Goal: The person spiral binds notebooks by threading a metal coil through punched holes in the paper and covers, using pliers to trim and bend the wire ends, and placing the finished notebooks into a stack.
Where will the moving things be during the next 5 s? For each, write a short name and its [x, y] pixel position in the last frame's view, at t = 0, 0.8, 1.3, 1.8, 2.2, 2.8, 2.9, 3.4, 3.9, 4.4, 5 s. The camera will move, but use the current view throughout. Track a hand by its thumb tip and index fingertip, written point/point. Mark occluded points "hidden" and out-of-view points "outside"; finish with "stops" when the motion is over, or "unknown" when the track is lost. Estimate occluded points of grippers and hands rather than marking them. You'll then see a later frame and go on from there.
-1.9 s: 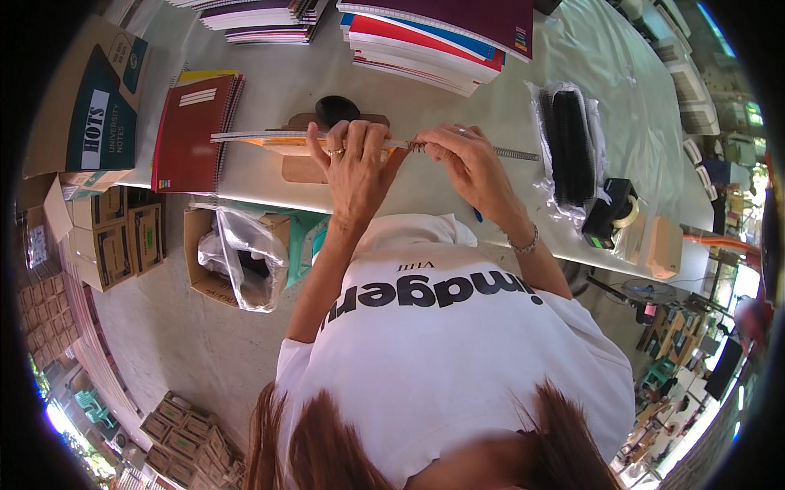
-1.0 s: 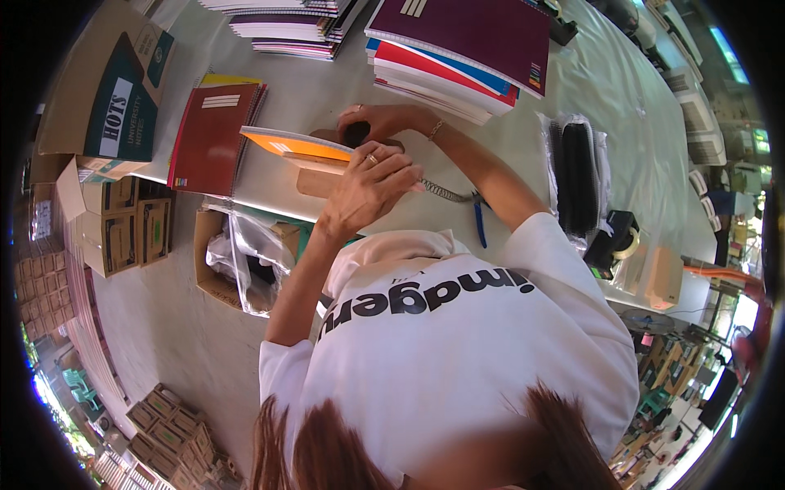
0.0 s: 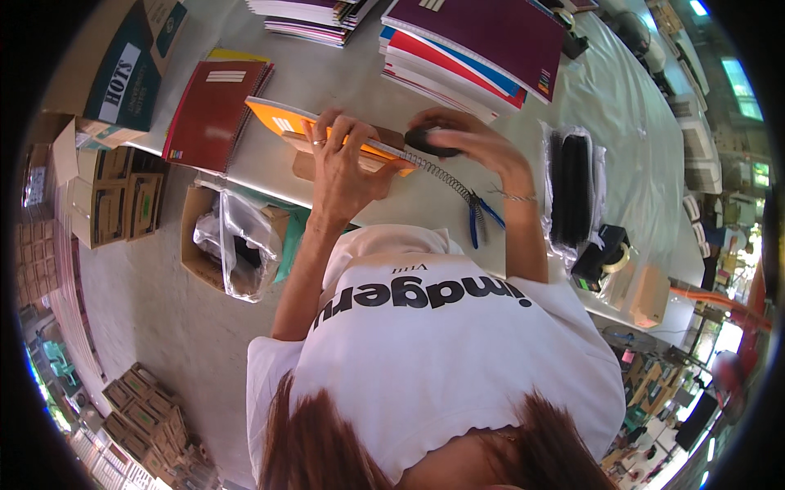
orange notebook: [329, 137] [332, 131] [334, 138] [333, 148] [318, 145] [310, 144] [329, 147] [344, 142] [340, 138] [343, 136] [346, 133]
metal spiral coil: [453, 183] [434, 190] [428, 192] [418, 192] [417, 186] [408, 181] [398, 170] [392, 163] [386, 153] [372, 137] [373, 134]
black rubber pad: [432, 140] [417, 137] [396, 134] [370, 130] [344, 148] [334, 148] [330, 114] [326, 112] [315, 109] [316, 99] [328, 69]
left hand: [391, 162]/[376, 140] [393, 171]/[381, 135] [371, 166]/[355, 111] [347, 155]/[322, 129] [340, 150]/[318, 119] [349, 161]/[320, 120] [345, 156]/[309, 107] [330, 128]/[261, 85] [308, 125]/[278, 78] [285, 107]/[280, 87] [290, 101]/[287, 76]
right hand: [436, 150]/[421, 133] [407, 154]/[399, 125] [386, 174]/[373, 141] [364, 152]/[359, 128] [340, 172]/[328, 145] [331, 173]/[316, 145] [323, 143]/[315, 117] [325, 120]/[315, 104] [311, 121]/[306, 97] [311, 103]/[303, 93] [328, 77]/[320, 76]

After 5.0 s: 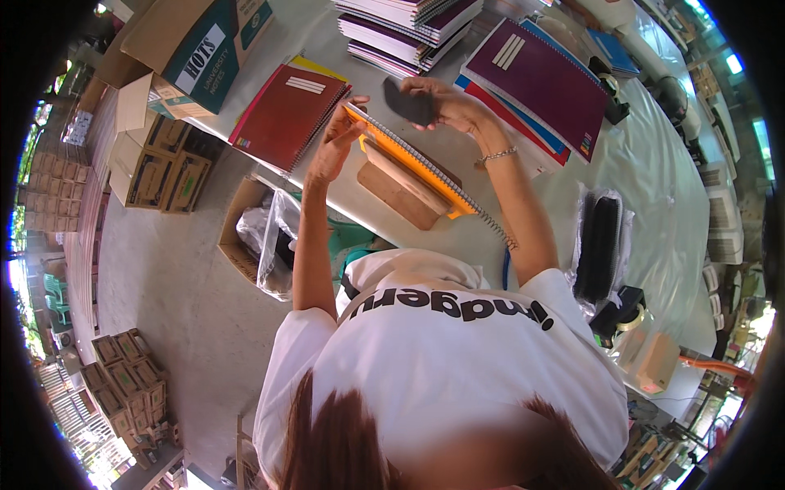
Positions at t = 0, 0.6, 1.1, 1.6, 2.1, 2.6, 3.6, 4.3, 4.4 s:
orange notebook: [411, 163] [416, 167] [412, 167] [413, 171] [414, 167] [450, 179] [455, 181] [429, 166] [401, 131]
metal spiral coil: [434, 169] [433, 166] [430, 164] [430, 170] [434, 162] [470, 178] [470, 175] [454, 151] [420, 93]
black rubber pad: [410, 103] [394, 112] [380, 114] [371, 112] [431, 142] [518, 196] stops
blue-handled pliers: [505, 267] [505, 267] [505, 267] [505, 267] [505, 267] [505, 267] [382, 205] [512, 257] [518, 258]
left hand: [368, 123]/[368, 100] [368, 117]/[364, 88] [364, 122]/[358, 90] [364, 120]/[364, 89] [365, 127]/[371, 112] [391, 172]/[393, 157] [382, 173]/[393, 162] [365, 143]/[370, 134] [311, 115]/[315, 107]
right hand: [404, 110]/[397, 108] [404, 110]/[397, 112] [395, 112]/[385, 111] [373, 105]/[365, 104] [437, 143]/[434, 139] [518, 213]/[546, 210] [378, 218]/[405, 192] [508, 259]/[526, 251] [514, 261]/[531, 255]

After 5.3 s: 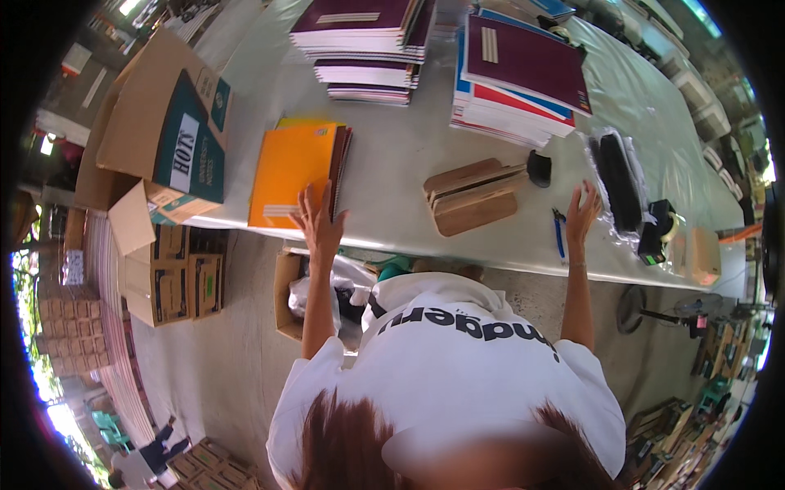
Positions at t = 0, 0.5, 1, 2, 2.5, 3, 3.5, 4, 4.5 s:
metal spiral coil: [297, 153] [254, 173] [256, 172] [256, 172] hidden hidden hidden hidden hidden
purple notebook: [527, 62] [522, 62] [535, 64] [496, 176] [444, 173] [473, 167] [456, 170] stops
metal spiral coil: hidden hidden hidden hidden hidden hidden [655, 194] [591, 189] [582, 184]
left hand: [345, 212]/[327, 183] [338, 208]/[320, 183] [372, 192]/[359, 171] [436, 184]/[407, 156] [409, 174]/[386, 139] [430, 167]/[400, 147] [526, 187]/[510, 160] [523, 179]/[515, 165] [525, 177]/[517, 162]
right hand: [575, 188]/[584, 180] [517, 72]/[522, 61] [577, 78]/[581, 70] [544, 172]/[547, 154] [619, 204]/[631, 195] [626, 211]/[628, 211] [658, 181]/[662, 175] [549, 174]/[543, 164] [542, 180]/[540, 168]

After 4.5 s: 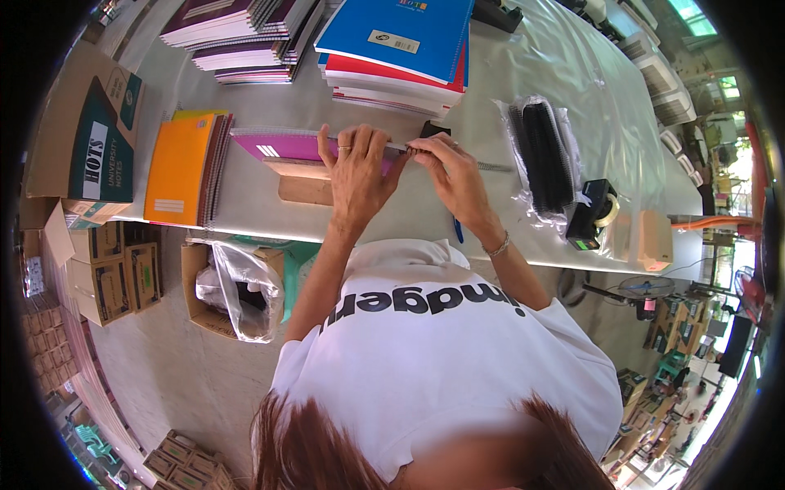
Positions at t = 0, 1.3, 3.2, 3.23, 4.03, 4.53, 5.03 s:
purple notebook: [316, 149] [316, 154] [316, 154] [315, 152] [326, 158] [325, 152] [341, 153]
metal spiral coil: [472, 163] [459, 188] [426, 193] [422, 192] [415, 181] [423, 180] [408, 165]
black rubber pad: [434, 132] [426, 166] [406, 162] [403, 155] [390, 143] [367, 141] [374, 129]
left hand: [400, 155]/[386, 139] [400, 174]/[398, 156] [374, 184]/[356, 142] [374, 184]/[356, 140] [355, 171]/[324, 124] [349, 164]/[320, 139] [331, 153]/[297, 130]
right hand: [418, 159]/[413, 145] [424, 182]/[437, 140] [404, 189]/[387, 151] [401, 186]/[385, 150] [380, 158]/[371, 133] [357, 157]/[347, 137] [381, 124]/[352, 124]

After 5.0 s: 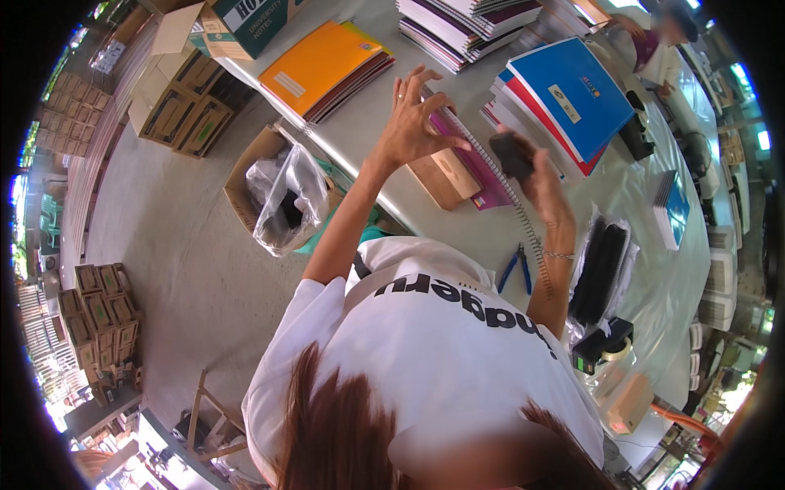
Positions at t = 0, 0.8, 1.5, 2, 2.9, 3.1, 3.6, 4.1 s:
purple notebook: [469, 153] [469, 154] [464, 151] [467, 152] [463, 149] [456, 142] [454, 150] [450, 149]
metal spiral coil: [514, 200] [521, 205] [502, 199] [506, 191] [501, 182] [474, 172] [481, 172] [458, 164]
black rubber pad: [512, 154] [487, 145] [487, 149] [485, 143] [473, 118] [472, 116] [444, 108] [443, 105]
left hand: [464, 147]/[454, 110] [467, 142]/[457, 107] [458, 140]/[449, 105] [458, 133]/[448, 89] [441, 110]/[440, 67] [428, 106]/[436, 73] [414, 106]/[425, 86] [408, 109]/[429, 79]
right hand: [524, 154]/[496, 139] [506, 132]/[484, 137] [496, 145]/[486, 138] [493, 137]/[477, 136] [469, 132]/[466, 96] [463, 141]/[456, 98] [447, 115]/[439, 86] [432, 134]/[426, 93]

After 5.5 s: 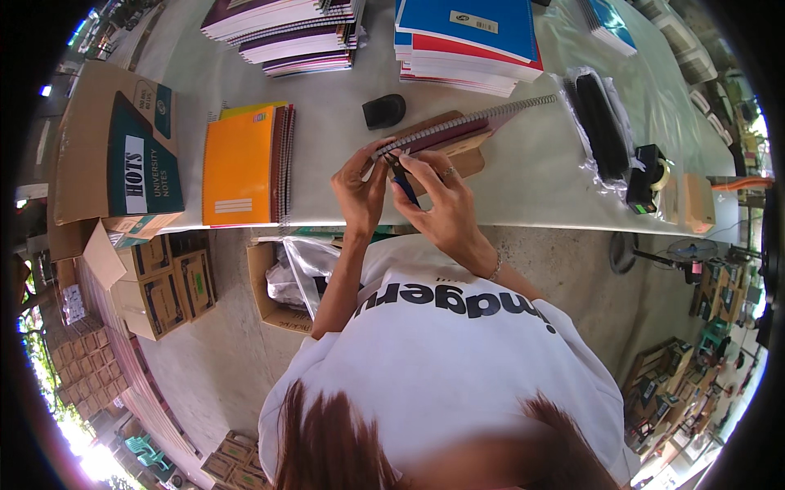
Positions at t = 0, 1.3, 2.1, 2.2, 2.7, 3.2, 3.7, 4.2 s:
purple notebook: [439, 137] [336, 146] [250, 159] [251, 162] [246, 167] [246, 166] [242, 171] [248, 173]
metal spiral coil: [460, 121] [334, 114] [291, 152] [291, 154] [283, 163] stops
blue-handled pliers: [402, 179] [543, 168] [543, 168] [541, 162] [563, 135] [312, 195] [296, 208] [292, 212]
left hand: [387, 156]/[388, 140] [240, 159]/[236, 143] [275, 144]/[248, 139] [276, 145]/[248, 141] [238, 192]/[235, 185] [286, 211]/[273, 220] [284, 220]/[275, 220] [280, 223]/[278, 218]
right hand: [400, 189]/[404, 156] [460, 145]/[459, 114] [539, 165]/[554, 139] [536, 171]/[554, 146] [577, 128]/[566, 119] [325, 198]/[321, 174] [306, 208]/[298, 187] [301, 212]/[292, 192]

